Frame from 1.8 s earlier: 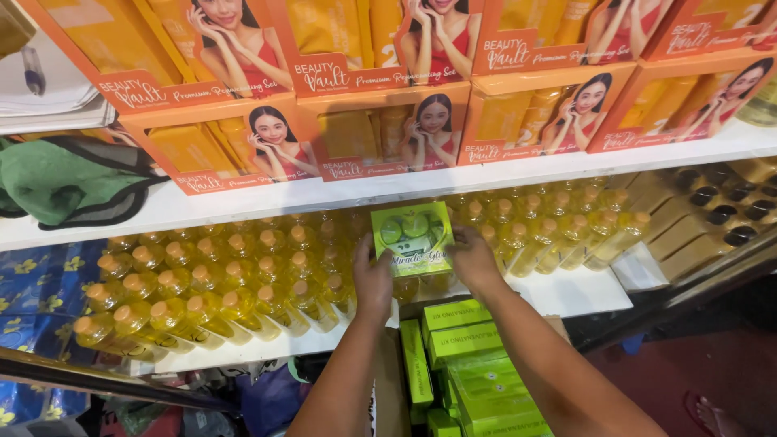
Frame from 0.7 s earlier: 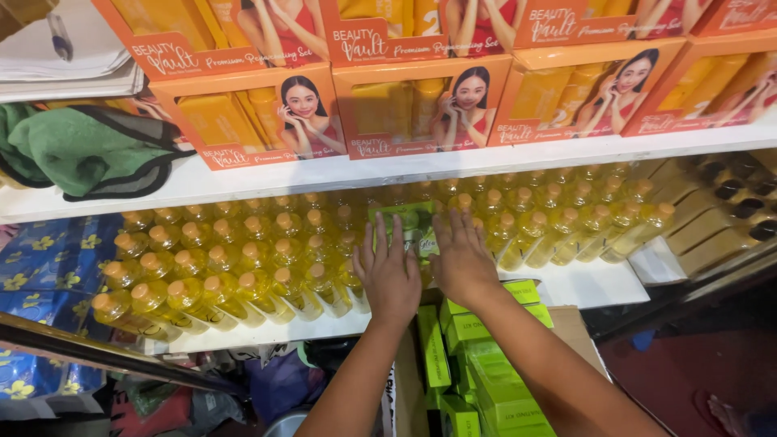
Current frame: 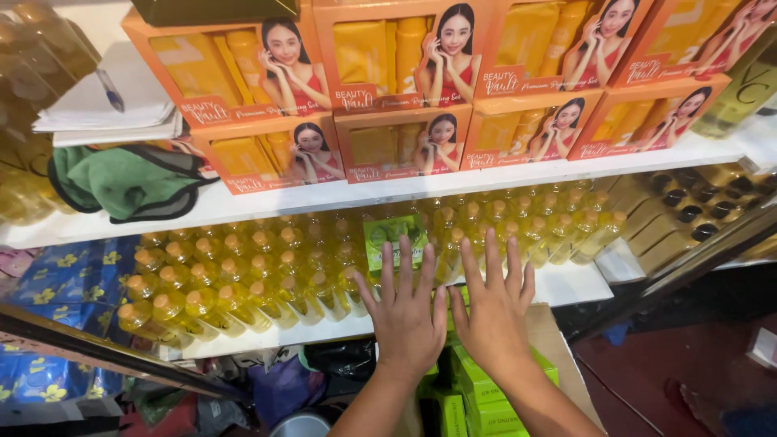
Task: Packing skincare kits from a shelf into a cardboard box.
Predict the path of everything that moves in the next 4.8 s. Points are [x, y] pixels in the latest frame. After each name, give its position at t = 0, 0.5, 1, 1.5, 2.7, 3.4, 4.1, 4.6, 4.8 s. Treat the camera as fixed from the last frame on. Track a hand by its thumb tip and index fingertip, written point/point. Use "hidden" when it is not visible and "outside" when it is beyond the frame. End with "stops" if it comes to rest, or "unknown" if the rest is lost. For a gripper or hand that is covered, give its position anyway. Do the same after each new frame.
left hand: [440, 291]/[428, 246] [478, 295]/[463, 238] [569, 189]/[552, 108] outside outside outside outside outside outside
right hand: [452, 292]/[466, 241] [484, 298]/[506, 237] [579, 185]/[611, 87] outside outside outside unknown

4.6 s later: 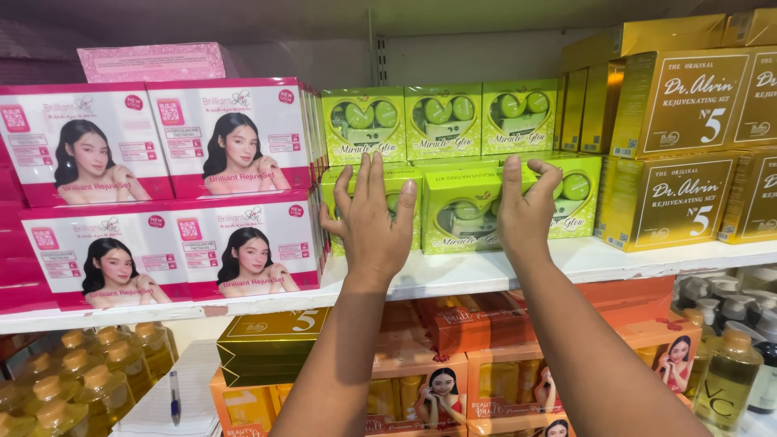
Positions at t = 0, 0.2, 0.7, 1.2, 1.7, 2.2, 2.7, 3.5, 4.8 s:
green Miracle Glow kit box: [467, 211] [474, 216] [426, 216] [422, 216] [423, 216] [420, 215] [417, 198] [412, 172] [456, 180]
green Miracle Glow kit box: [561, 199] [561, 199] [561, 199] [550, 199] [559, 199] [523, 200] [447, 221] [427, 223] [491, 271]
left hand: [410, 188]/[375, 156] [411, 190]/[376, 162] [416, 195]/[357, 168] [413, 197]/[356, 157] [415, 195]/[364, 168] [414, 194]/[363, 167] [385, 180]/[361, 166] [409, 189]/[346, 175] [434, 231]/[383, 221]
right hand: [513, 163]/[531, 165] [532, 161]/[540, 168] [447, 205]/[462, 175] [502, 194]/[536, 145] [514, 202]/[523, 157] [476, 214]/[475, 168] [405, 218]/[408, 175] [442, 221]/[469, 181] [517, 251]/[503, 229]

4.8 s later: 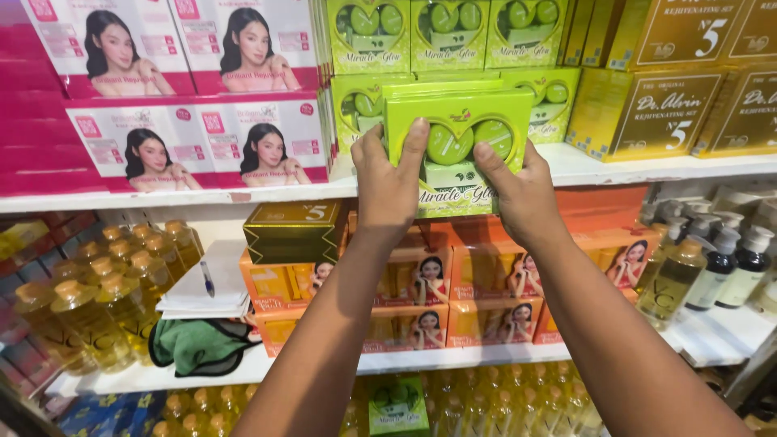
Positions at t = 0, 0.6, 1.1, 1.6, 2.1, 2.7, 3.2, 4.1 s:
green Miracle Glow kit box: [458, 154] [514, 247] [506, 355] [477, 415] [454, 407] [461, 418] [436, 407] [406, 383]
left hand: [422, 128]/[384, 125] [453, 198]/[422, 202] [440, 283]/[401, 294] [431, 358]/[423, 374] [420, 381]/[428, 380] [430, 397]/[432, 398] [410, 392]/[414, 400] [392, 388]/[392, 382]
right hand: [484, 147]/[479, 133] [520, 221]/[506, 207] [503, 309]/[485, 299] [479, 376]/[469, 369] [464, 387]/[463, 384] [473, 405]/[470, 396] [458, 403]/[452, 396] [430, 383]/[425, 378]

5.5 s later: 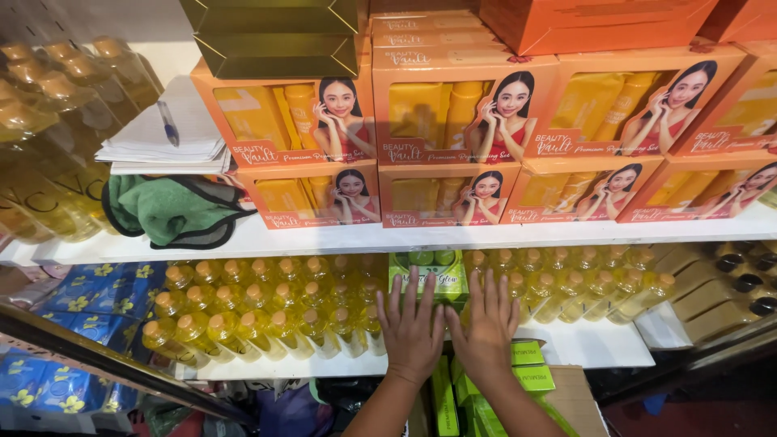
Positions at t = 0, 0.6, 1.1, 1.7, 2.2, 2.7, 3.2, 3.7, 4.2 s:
left hand: [440, 307]/[430, 275] [477, 330]/[473, 287] [663, 100]/outside unknown
right hand: [448, 310]/[476, 270] [483, 341]/[506, 280] [637, 133]/outside unknown

